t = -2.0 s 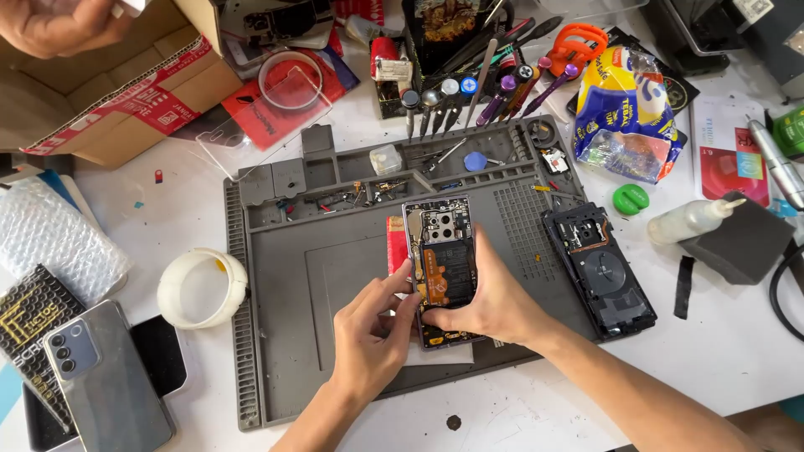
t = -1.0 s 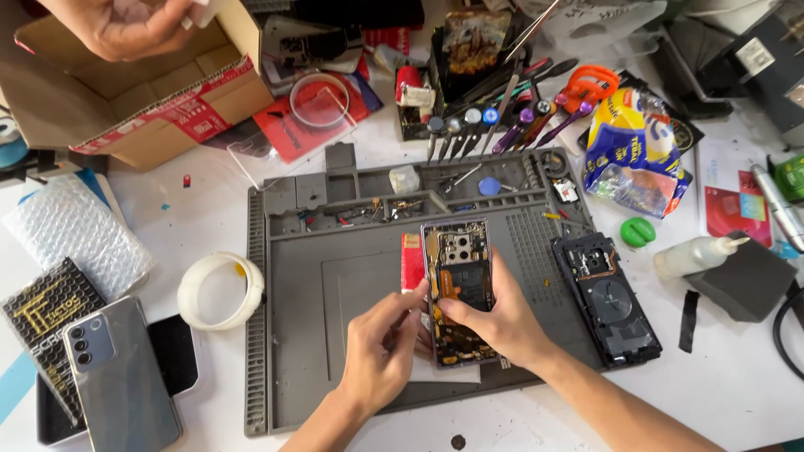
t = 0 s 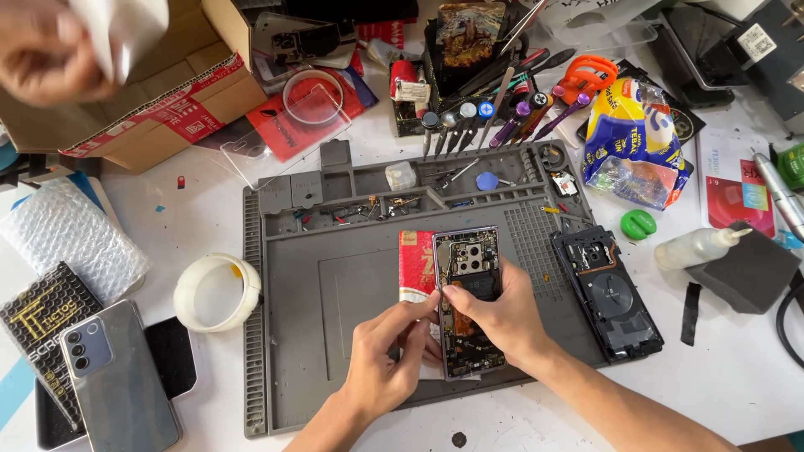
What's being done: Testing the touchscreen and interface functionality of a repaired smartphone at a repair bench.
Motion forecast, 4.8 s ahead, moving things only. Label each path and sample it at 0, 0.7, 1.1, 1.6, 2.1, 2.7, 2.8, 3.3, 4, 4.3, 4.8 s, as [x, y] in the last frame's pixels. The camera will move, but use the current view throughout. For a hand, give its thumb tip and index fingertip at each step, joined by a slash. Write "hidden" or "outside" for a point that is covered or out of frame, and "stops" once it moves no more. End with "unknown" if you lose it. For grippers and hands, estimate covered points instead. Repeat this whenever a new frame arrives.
Huawei smartphone with its back cover off: [470, 301] [470, 302] [470, 303] [470, 302] [463, 295] [468, 304] [468, 304] [506, 289] [470, 304] [458, 313] [461, 319]
left hand: [417, 324]/[438, 303] [419, 326]/[439, 303] [421, 324]/[440, 303] [422, 322]/[440, 305] [418, 318]/[432, 301] [424, 324]/[438, 302] [420, 324]/[437, 303] [420, 320]/[433, 287] [422, 316]/[437, 297] [424, 306]/[435, 320] [429, 314]/[435, 335]
right hand: [447, 288]/[454, 274] [446, 289]/[454, 273] [446, 290]/[454, 277] [444, 288]/[451, 270] [444, 286]/[450, 274] [443, 288]/[451, 269] [443, 288]/[451, 272] [508, 274]/[496, 269] [454, 291]/[459, 268] [440, 297]/[447, 266] [437, 308]/[444, 269]

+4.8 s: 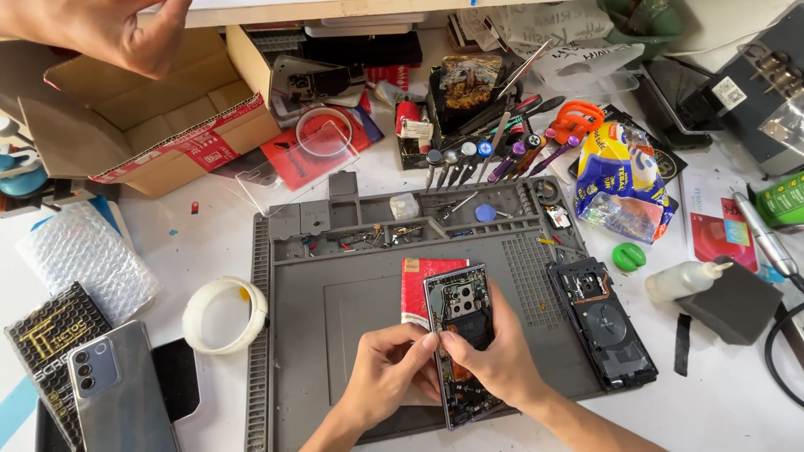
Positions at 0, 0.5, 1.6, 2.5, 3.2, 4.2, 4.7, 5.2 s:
Huawei smartphone with its back cover off: [465, 344] [465, 345] [468, 346] [470, 340] [471, 341] [535, 311] [533, 311] [509, 317]
left hand: [434, 338]/[439, 360] [436, 341]/[441, 360] [437, 338]/[437, 364] [436, 336]/[446, 353] [437, 336]/[439, 359] [432, 335]/[442, 337] [434, 339]/[442, 339] [446, 338]/[427, 345]
right hand: [442, 333]/[448, 295] [445, 334]/[452, 298] [445, 335]/[452, 305] [449, 330]/[454, 300] [449, 329]/[454, 292] [507, 279]/[476, 281] [503, 283]/[478, 285] [492, 280]/[450, 291]

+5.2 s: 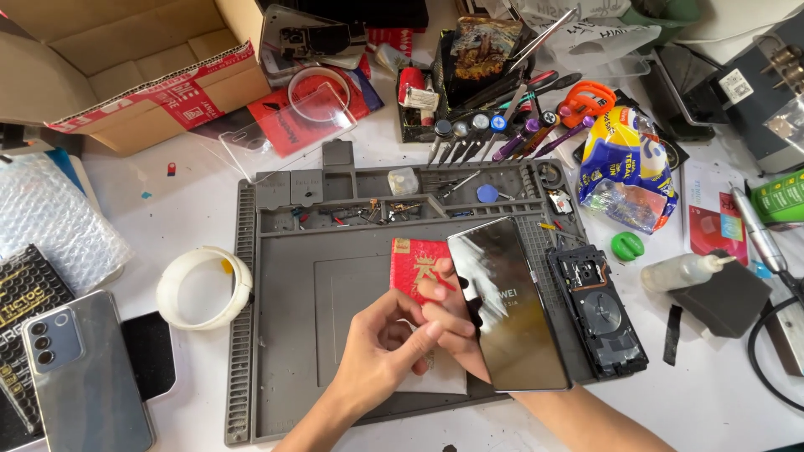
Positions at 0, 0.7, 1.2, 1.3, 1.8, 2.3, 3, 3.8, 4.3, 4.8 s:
Huawei smartphone with its back cover off: [506, 304] [476, 297] [433, 325] [424, 331] [407, 323] [409, 319] [412, 322] [445, 291] stops
left hand: [439, 324]/[418, 330] [448, 328]/[440, 330] [429, 329]/[438, 306] [413, 317]/[429, 327] [396, 311]/[429, 300] [398, 315]/[421, 301] [403, 313]/[424, 303] [419, 312]/[403, 273] [398, 301]/[411, 281] [407, 313]/[414, 277]
right hand: [491, 265]/[445, 275] [470, 262]/[418, 251] [448, 294]/[454, 283] [433, 298]/[457, 305] [423, 319]/[435, 302] [418, 332]/[417, 297] [399, 365]/[419, 288] [478, 270]/[415, 280] [476, 270]/[409, 285] [478, 270]/[411, 289]

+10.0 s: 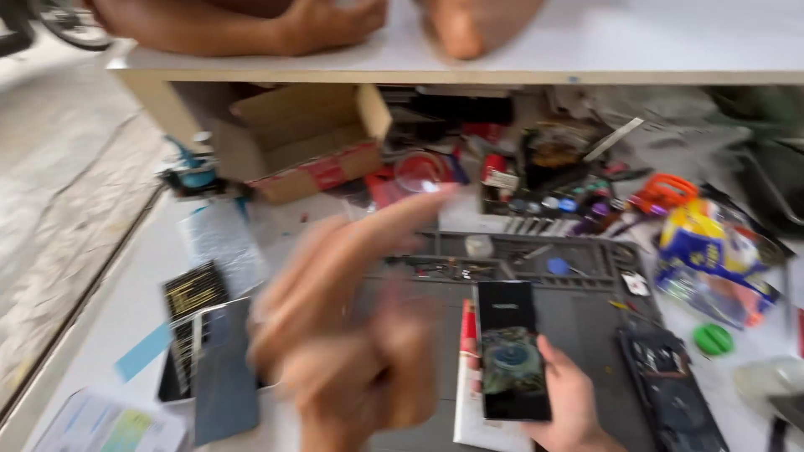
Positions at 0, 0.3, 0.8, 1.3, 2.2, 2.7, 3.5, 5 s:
left hand: [409, 270]/[445, 259] [330, 362]/[307, 352] [441, 297]/[474, 331] [454, 311]/[471, 309] [474, 313]/[477, 309] [479, 308]/[483, 305] [495, 329]/[490, 304] [483, 318]/[487, 304]
right hand: [540, 338]/[478, 337] [540, 339]/[479, 337] [512, 391]/[475, 343] [515, 369]/[490, 346] [519, 366]/[490, 345] [533, 340]/[479, 337] [536, 359]/[512, 324] [548, 332]/[491, 333]

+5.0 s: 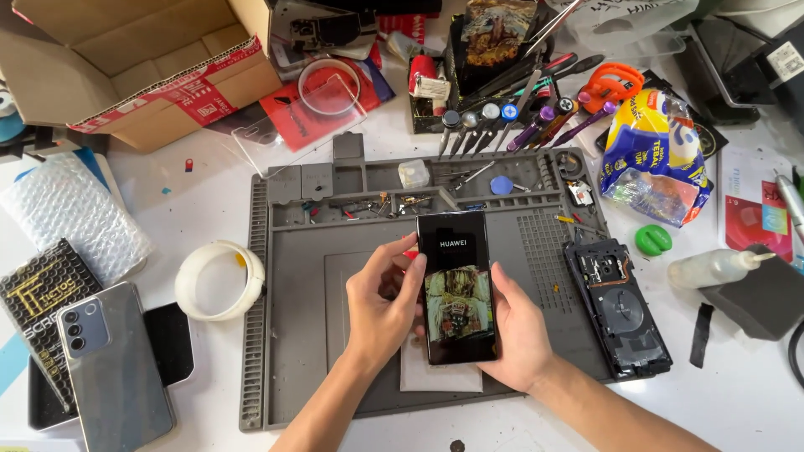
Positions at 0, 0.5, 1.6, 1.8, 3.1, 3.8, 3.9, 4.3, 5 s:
left hand: [419, 264]/[422, 246] [403, 257]/[419, 249] [424, 262]/[433, 248] [423, 263]/[434, 246] [391, 265]/[410, 249] [102, 372]/[145, 346] outside/[27, 231] [333, 269]/[348, 250] [473, 352]/[410, 235]
right hand: [491, 265]/[432, 274] [493, 269]/[428, 273] [496, 268]/[436, 281] [501, 270]/[439, 279] [483, 266]/[412, 288] [493, 258]/[416, 280] [489, 260]/[411, 288] [480, 275]/[411, 290] [480, 288]/[427, 289]

